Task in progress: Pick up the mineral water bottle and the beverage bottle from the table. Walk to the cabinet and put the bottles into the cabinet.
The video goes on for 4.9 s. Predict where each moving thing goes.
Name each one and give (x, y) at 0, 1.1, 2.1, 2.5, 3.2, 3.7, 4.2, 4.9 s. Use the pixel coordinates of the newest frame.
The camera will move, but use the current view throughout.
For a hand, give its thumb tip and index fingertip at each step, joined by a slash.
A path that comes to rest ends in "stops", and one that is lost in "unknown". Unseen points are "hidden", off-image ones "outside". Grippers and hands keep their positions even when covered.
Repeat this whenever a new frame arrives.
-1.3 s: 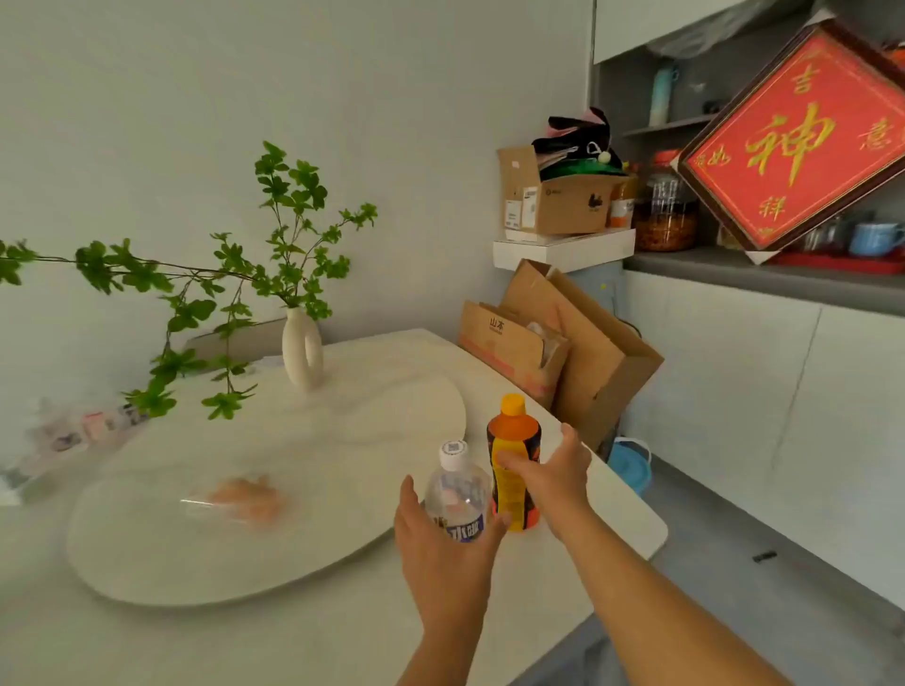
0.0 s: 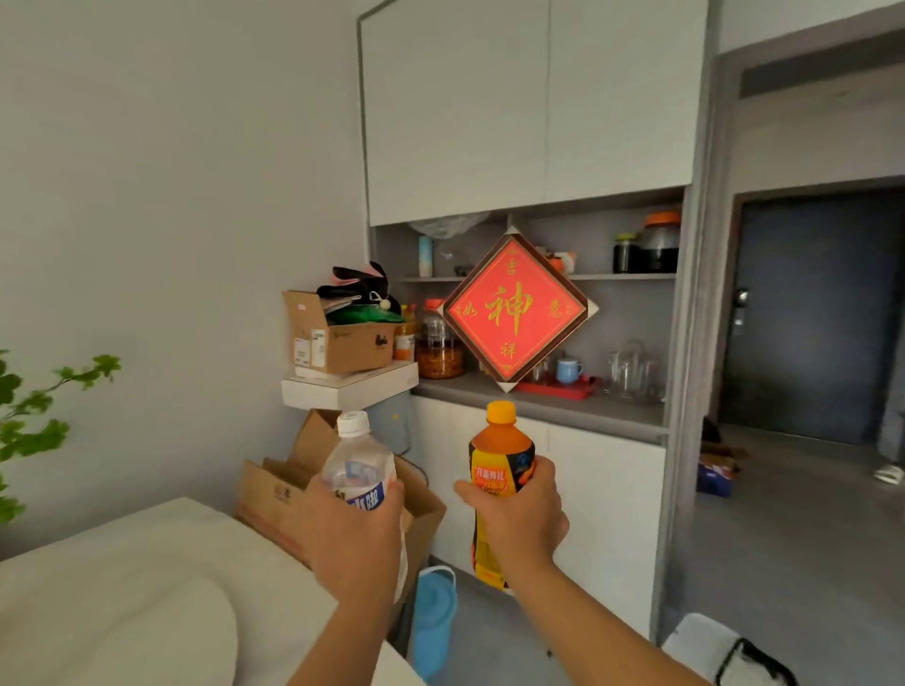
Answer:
clear water bottle with white cap: (361, 495) (570, 380) (556, 343) (573, 284) (598, 245) (601, 244) (610, 248) (636, 246)
orange beverage bottle with yellow cap: (501, 496) (649, 382) (606, 345) (614, 287) (625, 244) (631, 243) (637, 248) (662, 247)
left hand: (398, 474)/(334, 478) (593, 374)/(556, 371) (570, 334)/(553, 332) (588, 276)/(573, 272) (610, 235)/(593, 229) (615, 235)/(603, 230) (622, 238)/(608, 234) (649, 238)/(632, 233)
right hand: (459, 478)/(510, 464) (620, 369)/(653, 363) (589, 338)/(615, 335) (599, 280)/(623, 277) (611, 236)/(639, 231) (616, 235)/(646, 229) (622, 240)/(650, 235) (648, 240)/(674, 235)

